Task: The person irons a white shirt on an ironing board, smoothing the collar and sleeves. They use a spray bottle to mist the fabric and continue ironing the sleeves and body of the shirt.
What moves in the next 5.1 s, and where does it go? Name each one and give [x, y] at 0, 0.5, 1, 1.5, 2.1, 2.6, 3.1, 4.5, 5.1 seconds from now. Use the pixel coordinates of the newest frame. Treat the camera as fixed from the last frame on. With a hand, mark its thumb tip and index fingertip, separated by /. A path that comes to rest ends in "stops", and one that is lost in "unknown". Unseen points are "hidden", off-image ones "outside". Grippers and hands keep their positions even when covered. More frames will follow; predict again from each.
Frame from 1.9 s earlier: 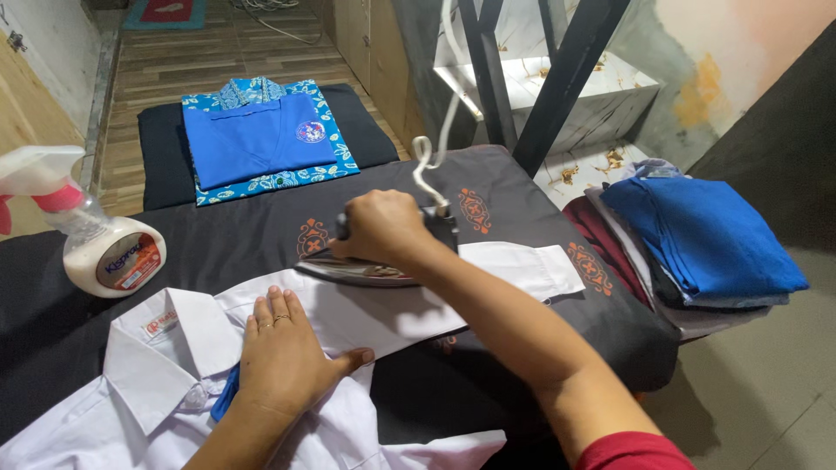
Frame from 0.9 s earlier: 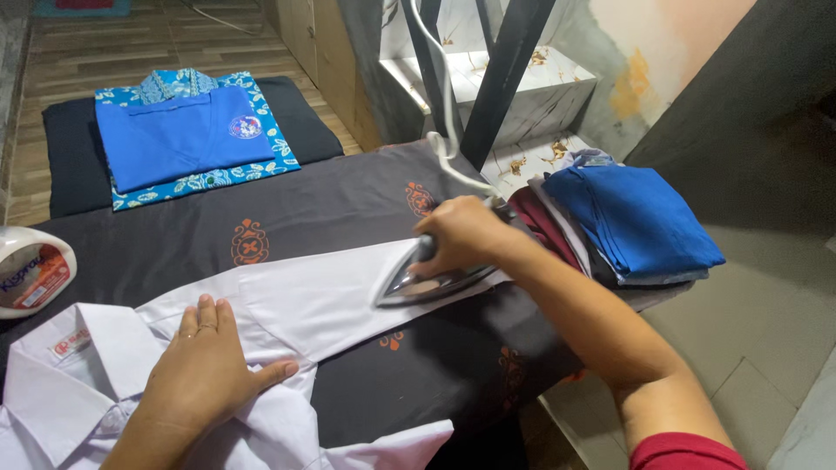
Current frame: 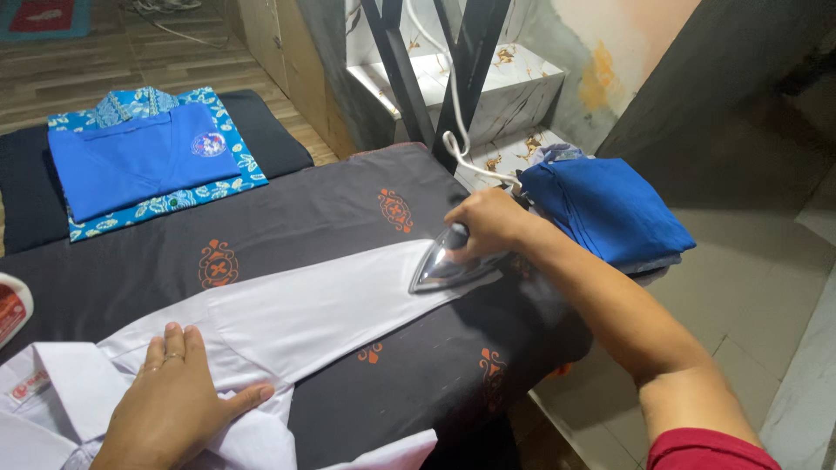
black clothes iron: [464, 257] [478, 247] [447, 248] [238, 302] [181, 305] [198, 308] [201, 324] [231, 328] [350, 310]
white long-sleeved shirt: [209, 385] [209, 385] [209, 385] [127, 468] [174, 453] [173, 459] [171, 439] stops
left hand: [266, 390]/[182, 334] [266, 391]/[186, 331] [270, 391]/[178, 333] [271, 387]/[173, 364] [41, 353]/[28, 348] [51, 335]/[22, 336] [134, 382]/[79, 340] [150, 382]/[78, 346] [262, 347]/[202, 302]
right hand: [451, 256]/[449, 222] [447, 246]/[467, 221] [418, 247]/[432, 217] [191, 296]/[223, 270] [147, 309]/[185, 275] [175, 305]/[209, 275] [192, 308]/[222, 279] [198, 321]/[227, 289] [320, 298]/[350, 272]

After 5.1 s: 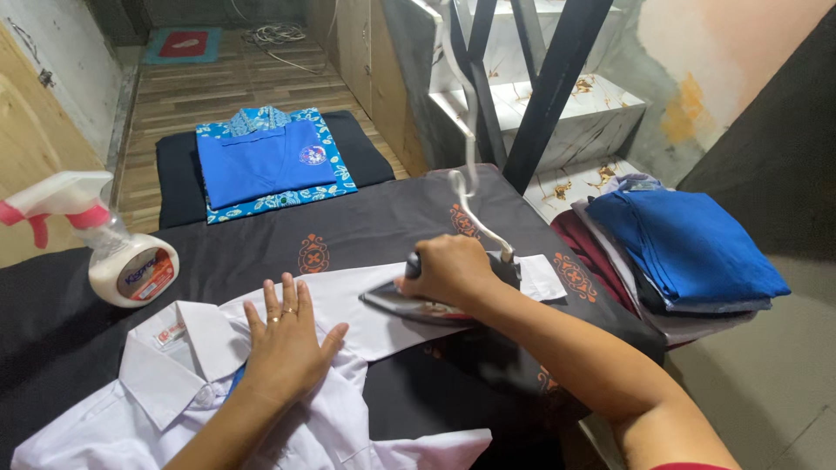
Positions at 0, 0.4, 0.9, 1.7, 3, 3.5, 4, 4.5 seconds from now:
black clothes iron: [441, 294] [456, 227] [499, 157] [491, 160] stops
white long-sleeved shirt: [268, 392] [268, 392] [268, 392] [323, 346] [236, 301] [255, 359] [219, 373] [229, 368]
spray bottle with pink trigger: [118, 251] [118, 251] [118, 251] [118, 251] [118, 251] [118, 251] [118, 251] [161, 209]
left hand: [342, 328]/[297, 282] [348, 335]/[304, 287] [348, 340]/[304, 281] [289, 315]/[276, 299] [267, 377]/[274, 329] [337, 455]/[347, 426] [331, 312]/[334, 283] [324, 313]/[325, 282]
right hand: [398, 289]/[425, 270] [416, 216]/[444, 204] [524, 130]/[515, 149] [515, 261]/[520, 229] [495, 195]/[491, 186] [530, 266]/[518, 256] [234, 263]/[222, 213] [146, 199]/[145, 176]

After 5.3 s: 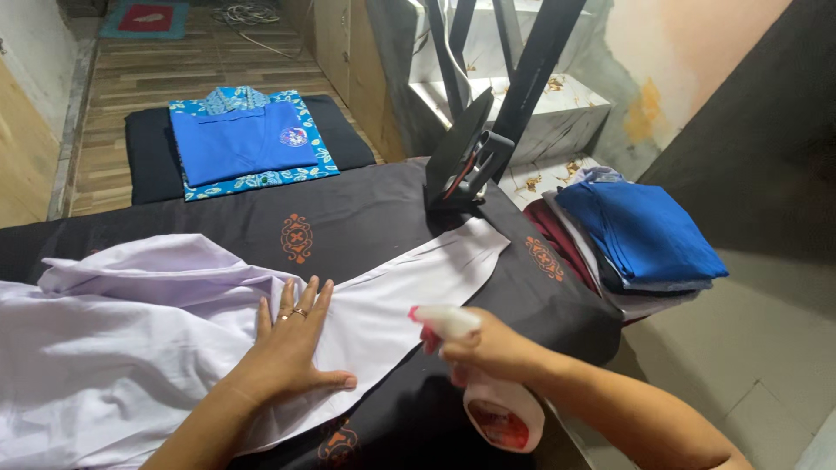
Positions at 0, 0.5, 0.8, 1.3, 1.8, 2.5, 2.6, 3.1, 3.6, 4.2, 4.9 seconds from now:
black clothes iron: [466, 157] [466, 157] [466, 157] [466, 157] [473, 164] [500, 250] [509, 254] [511, 256] [476, 252] [517, 204] [484, 239]
white long-sleeved shirt: [216, 346] [216, 346] [216, 346] [216, 346] [216, 346] [240, 337] [240, 339] [244, 327] [243, 329] [277, 326] [244, 348]
spray bottle with pink trigger: [490, 385] [532, 364] [468, 331] [248, 173] [232, 189] stops
left hand: [352, 391]/[324, 283] [356, 396]/[328, 285] [373, 368]/[352, 270] [255, 214]/[241, 189] [257, 243]/[207, 218] [353, 393]/[354, 393] [349, 396]/[350, 398] [371, 366]/[371, 335] [367, 405]/[335, 307] [471, 308]/[475, 292] [336, 398]/[334, 394]
right hand: [447, 355]/[416, 320] [500, 317]/[485, 295] [447, 295]/[417, 251] [304, 240]/[318, 200] [505, 163]/[526, 144] [467, 245]/[485, 221] [477, 248]/[496, 227] [484, 247]/[503, 224] [450, 249]/[466, 227] [494, 191]/[518, 160] [467, 244]/[474, 215]

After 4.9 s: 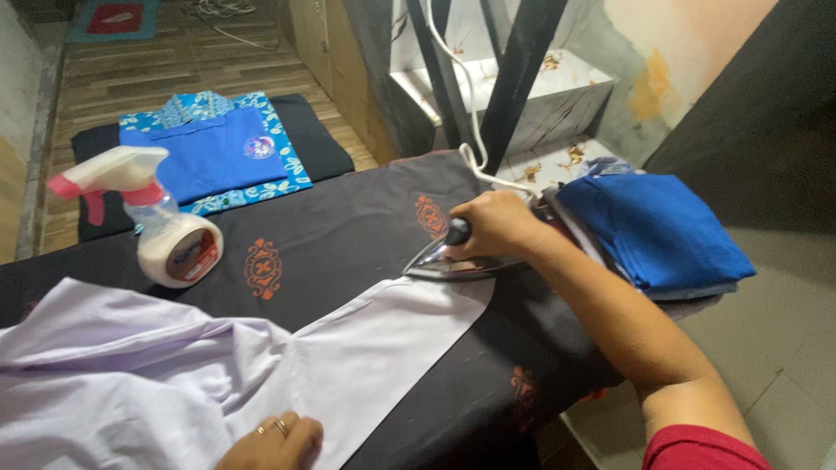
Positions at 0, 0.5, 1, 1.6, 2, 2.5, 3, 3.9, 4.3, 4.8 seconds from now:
black clothes iron: [468, 252] [446, 272] [427, 296] [395, 307] [421, 290] [395, 303] [378, 340] [369, 317] [391, 316] [367, 360]
white long-sleeved shirt: [216, 385] [173, 395] stops
left hand: [315, 438]/[312, 433] [340, 378]/[331, 331] [349, 413]/[301, 322] [349, 399]/[288, 334] [350, 411]/[284, 353] [333, 422]/[275, 363] outside/[271, 373] outside/[272, 368] [288, 434]/[279, 371] [297, 363]/[304, 314]
right hand: [449, 260]/[457, 224] [423, 277]/[433, 238] [398, 299]/[411, 268] [366, 309]/[382, 280] [396, 294]/[404, 253] [362, 308]/[377, 265] [363, 352]/[374, 312] [337, 323]/[359, 289] [367, 330]/[376, 281] [364, 382]/[376, 342]

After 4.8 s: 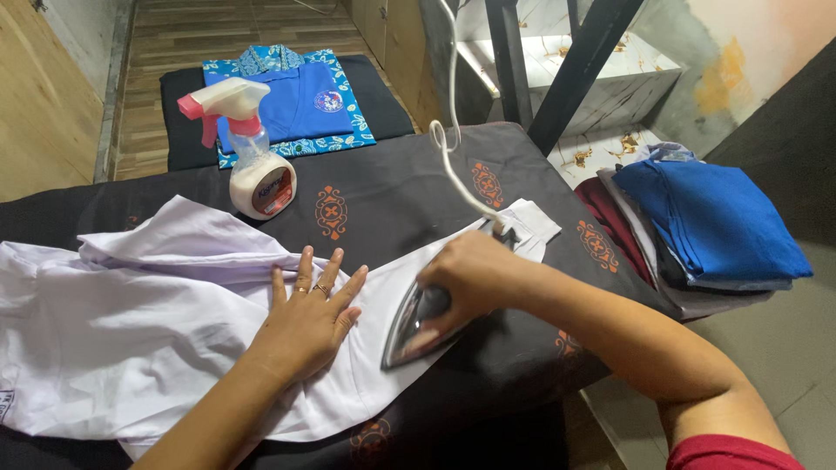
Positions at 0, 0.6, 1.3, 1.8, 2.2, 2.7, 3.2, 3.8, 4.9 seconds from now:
black clothes iron: [438, 309] [442, 321] [435, 287] [438, 283] [421, 309] [414, 324] [470, 313] [459, 280] [436, 278]
left hand: [357, 310]/[365, 266] [333, 310]/[325, 262] [331, 316]/[321, 272] [364, 379]/[318, 274] [329, 361]/[323, 276] [332, 354]/[322, 279] [332, 357]/[322, 281] stops
right hand: [427, 332]/[439, 297] [431, 348]/[442, 311] [408, 292]/[427, 264] [408, 291]/[422, 259] [411, 326]/[416, 290] [406, 345]/[424, 310] [447, 320]/[474, 294] [417, 263]/[443, 249] [398, 277]/[421, 252]

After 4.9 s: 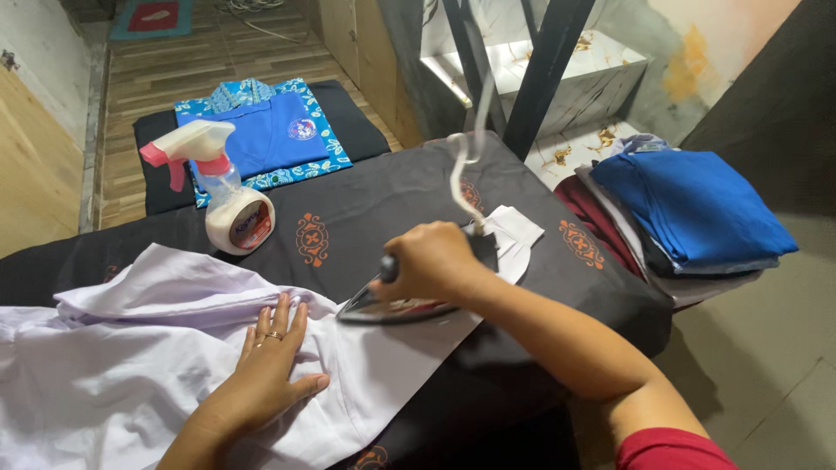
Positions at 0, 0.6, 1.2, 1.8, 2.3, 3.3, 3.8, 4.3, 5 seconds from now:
black clothes iron: [415, 290] [427, 301] [481, 300] [486, 249] [477, 247] [457, 256] [516, 221] [458, 266] [527, 230]
left hand: [324, 383]/[303, 303] [325, 343]/[312, 290] [335, 353]/[316, 297] [372, 424]/[330, 309] [377, 422]/[332, 303] [329, 374]/[324, 312] [320, 369]/[324, 313] [328, 361]/[332, 306] [362, 352]/[364, 319]
right hand: [377, 293]/[399, 265] [395, 306]/[412, 276] [460, 306]/[481, 279] [457, 249]/[476, 224] [446, 250]/[463, 224] [423, 252]/[436, 220] [494, 217]/[511, 189] [425, 263]/[443, 236] [503, 226]/[518, 202]

